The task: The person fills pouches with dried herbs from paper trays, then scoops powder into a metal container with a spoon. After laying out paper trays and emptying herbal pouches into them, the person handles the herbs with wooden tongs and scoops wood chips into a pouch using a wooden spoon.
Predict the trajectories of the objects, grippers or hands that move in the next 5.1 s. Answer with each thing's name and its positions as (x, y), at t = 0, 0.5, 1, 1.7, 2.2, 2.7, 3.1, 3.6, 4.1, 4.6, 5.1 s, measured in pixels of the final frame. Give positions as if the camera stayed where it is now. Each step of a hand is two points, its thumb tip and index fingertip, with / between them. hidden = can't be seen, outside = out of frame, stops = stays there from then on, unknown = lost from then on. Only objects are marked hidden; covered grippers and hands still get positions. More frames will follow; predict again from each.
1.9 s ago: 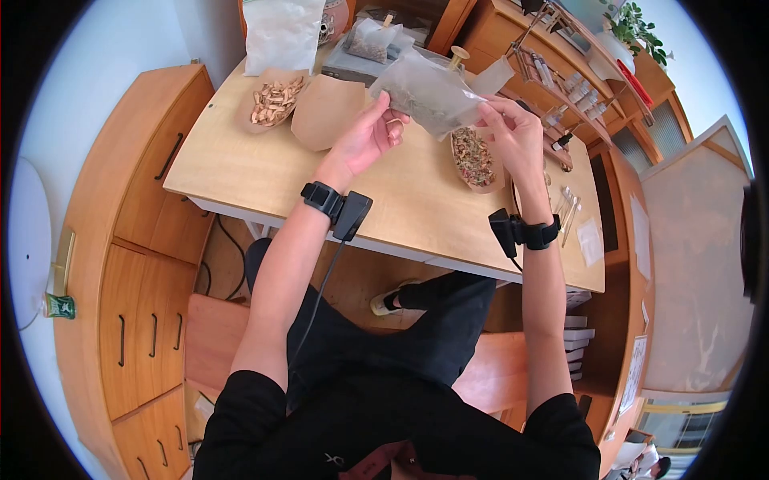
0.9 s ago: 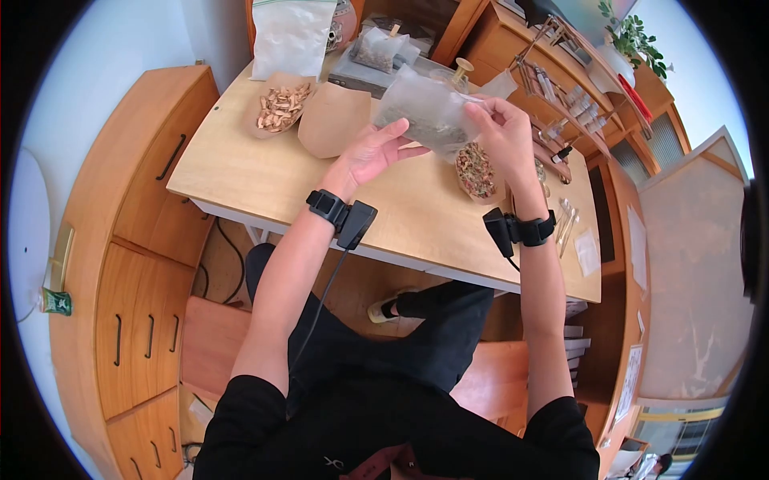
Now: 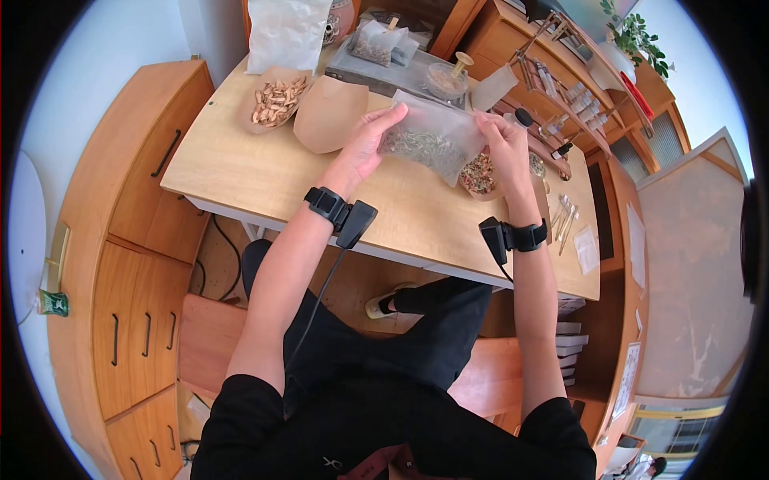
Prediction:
translucent pouch of green herbs: (430, 137) (429, 137) (425, 138) (427, 137) (402, 110) (399, 109) (398, 111) (400, 113) (397, 107) stops
left hand: (401, 106)/(415, 113) (399, 104)/(414, 113) (398, 103)/(413, 112) (398, 104)/(415, 108) (400, 113)/(421, 92) (403, 116)/(411, 97) (403, 120)/(412, 100) (403, 123)/(410, 102) (391, 111)/(395, 93) stops
right hand: (481, 115)/(473, 129) (475, 122)/(480, 127) (467, 135)/(459, 132) (468, 141)/(468, 142) (443, 129)/(440, 135) (435, 118)/(445, 107) (436, 115)/(440, 110) (434, 109)/(439, 108) (549, 47)/(547, 53) (546, 32)/(546, 46) (551, 33)/(552, 41)

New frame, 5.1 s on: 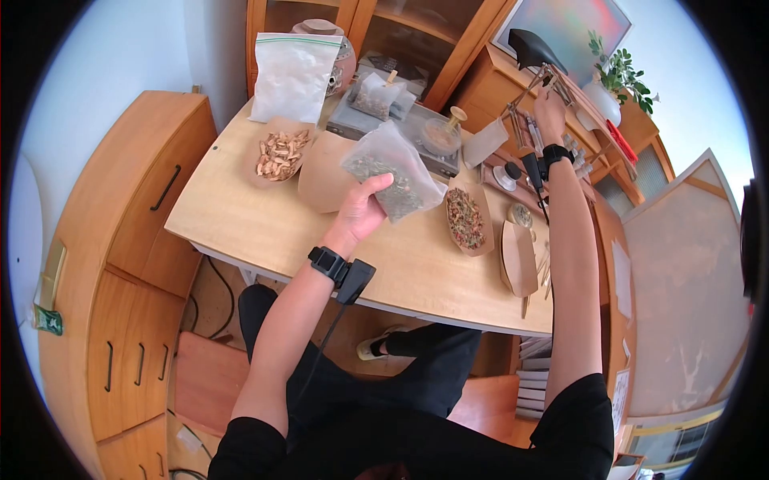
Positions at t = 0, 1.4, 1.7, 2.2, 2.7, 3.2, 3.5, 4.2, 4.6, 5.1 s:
translucent pouch of green herbs: (393, 170) (410, 189) (416, 200) (405, 182) (398, 134) (370, 105) (376, 102) stops
wooden clothespin: hidden (444, 190) (442, 201) (429, 175) (411, 109) (382, 83) stops
left hand: (388, 177)/(390, 159) (402, 198)/(414, 173) (406, 209)/(419, 180) (400, 192)/(411, 168) (393, 173)/(396, 153) (395, 173)/(405, 155) (389, 165)/(403, 154) (267, 205)/(322, 146) (333, 286)/(358, 245) (430, 220)/(440, 215)
right hand: (541, 87)/(542, 94) (467, 196)/(498, 193) (463, 206)/(497, 200) (443, 185)/(464, 189) (419, 121)/(416, 112) (387, 94)/(388, 87) (397, 83)/(402, 69) (258, 326)/(248, 299) (451, 332)/(484, 308) (516, 318)/(529, 304)

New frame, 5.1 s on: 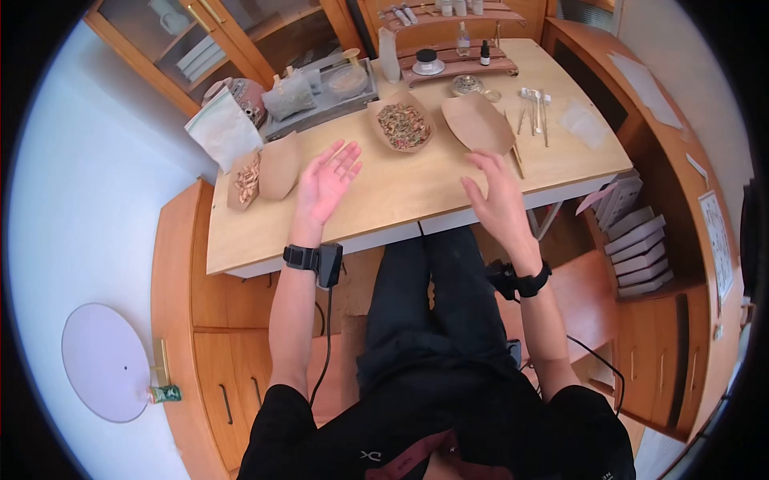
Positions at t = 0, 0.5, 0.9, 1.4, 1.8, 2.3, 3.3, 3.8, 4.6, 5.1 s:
white mesh drawstring pouch: (584, 124) (584, 124) (587, 121) (406, 56) (322, 95) (334, 103) (328, 92) (331, 99) (321, 116) (320, 118)
left hand: (326, 152)/(345, 141) (323, 121)/(336, 112) (322, 123)/(337, 110) (324, 120)/(348, 105) (307, 113)/(335, 101) (311, 114)/(324, 105) (298, 114)/(328, 102) (305, 111)/(324, 98) (291, 118)/(306, 93) (285, 120)/(322, 102)
right hand: (469, 180)/(474, 158) (585, 140)/(601, 119) (599, 141)/(611, 133) (435, 84)/(428, 76) (331, 123)/(322, 127) (352, 77)/(345, 79) (349, 96)/(354, 96) (344, 98)/(347, 109) (345, 96)/(331, 108) (326, 141)/(317, 120)

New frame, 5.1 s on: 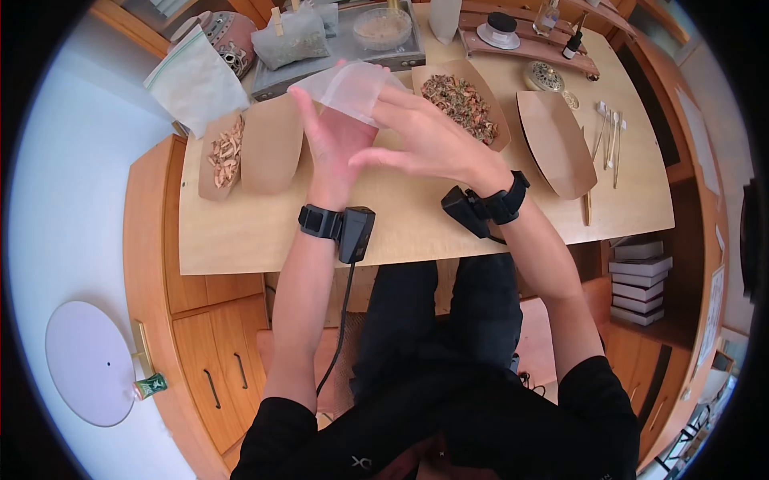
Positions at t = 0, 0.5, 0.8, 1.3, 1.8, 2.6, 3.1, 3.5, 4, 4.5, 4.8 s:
white mesh drawstring pouch: (348, 91) (354, 90) (337, 87) (329, 88) (328, 94) (321, 100) (323, 100) (326, 98) stops
paper tray of mixed dried herbs: (460, 106) (460, 106) (460, 106) (460, 106) (460, 106) (460, 115) (469, 152) (471, 152) (476, 139) (446, 100) (453, 89)
left hand: (287, 90)/(349, 61) (308, 82)/(367, 62) unknown
right hand: (360, 142)/(346, 100) (362, 144)/(348, 104) (367, 127)/(354, 85) (373, 121)/(358, 95) (400, 121)/(398, 93) (450, 163)/(473, 102) (460, 220)/(498, 149) (467, 204)/(493, 156) (484, 200)/(499, 153) (455, 167)/(469, 105) (466, 153)/(471, 87)

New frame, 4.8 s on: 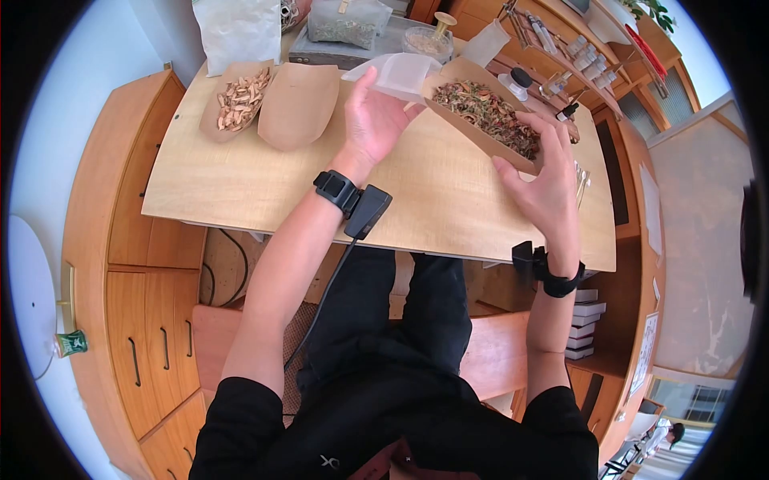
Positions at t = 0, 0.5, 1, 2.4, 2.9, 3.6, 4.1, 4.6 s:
white mesh drawstring pouch: (394, 77) (434, 75) stops
paper tray of mixed dried herbs: (485, 115) (530, 87) (530, 84) (526, 83) (526, 81) (525, 72) stops
left hand: (370, 64)/(405, 58) (395, 71)/(423, 64) (411, 83)/(421, 62) (420, 94)/(413, 58) (420, 93)/(413, 59) (418, 92)/(414, 60) (419, 92)/(414, 60) (423, 95)/(419, 64)
right hand: (503, 160)/(524, 117) (561, 131)/(567, 85) (567, 128)/(566, 80) (563, 121)/(558, 74) (564, 117)/(558, 70) (566, 103)/(556, 56) (567, 97)/(555, 52) (563, 92)/(551, 45)

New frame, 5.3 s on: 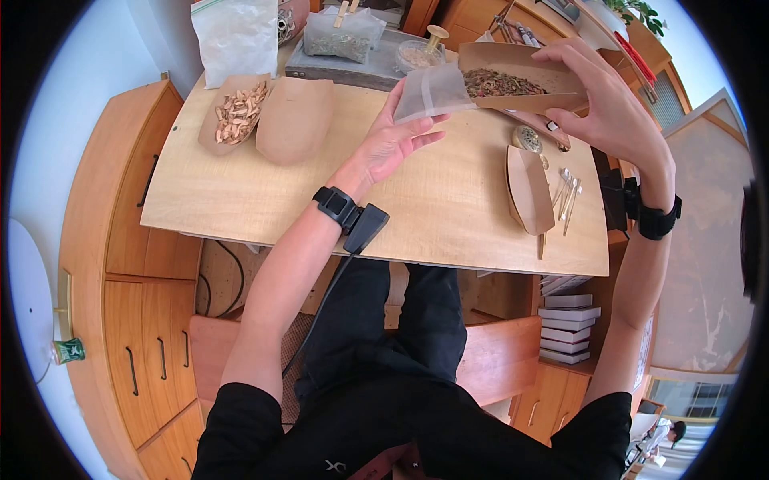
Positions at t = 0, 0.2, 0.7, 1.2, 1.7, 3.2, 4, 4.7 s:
white mesh drawstring pouch: (433, 94) (432, 94) (432, 93) (431, 93) (431, 92) (429, 88) (427, 86) (425, 80)
paper tray of mixed dried herbs: (521, 79) (522, 79) (526, 74) (524, 72) (521, 71) (501, 55) (490, 48) (510, 43)
right hand: (556, 106)/(544, 57) (558, 105)/(546, 56) (563, 101)/(551, 53) (564, 98)/(550, 49) (561, 98)/(542, 48) (553, 83)/(520, 37) (540, 81)/(513, 39) (565, 92)/(544, 40)

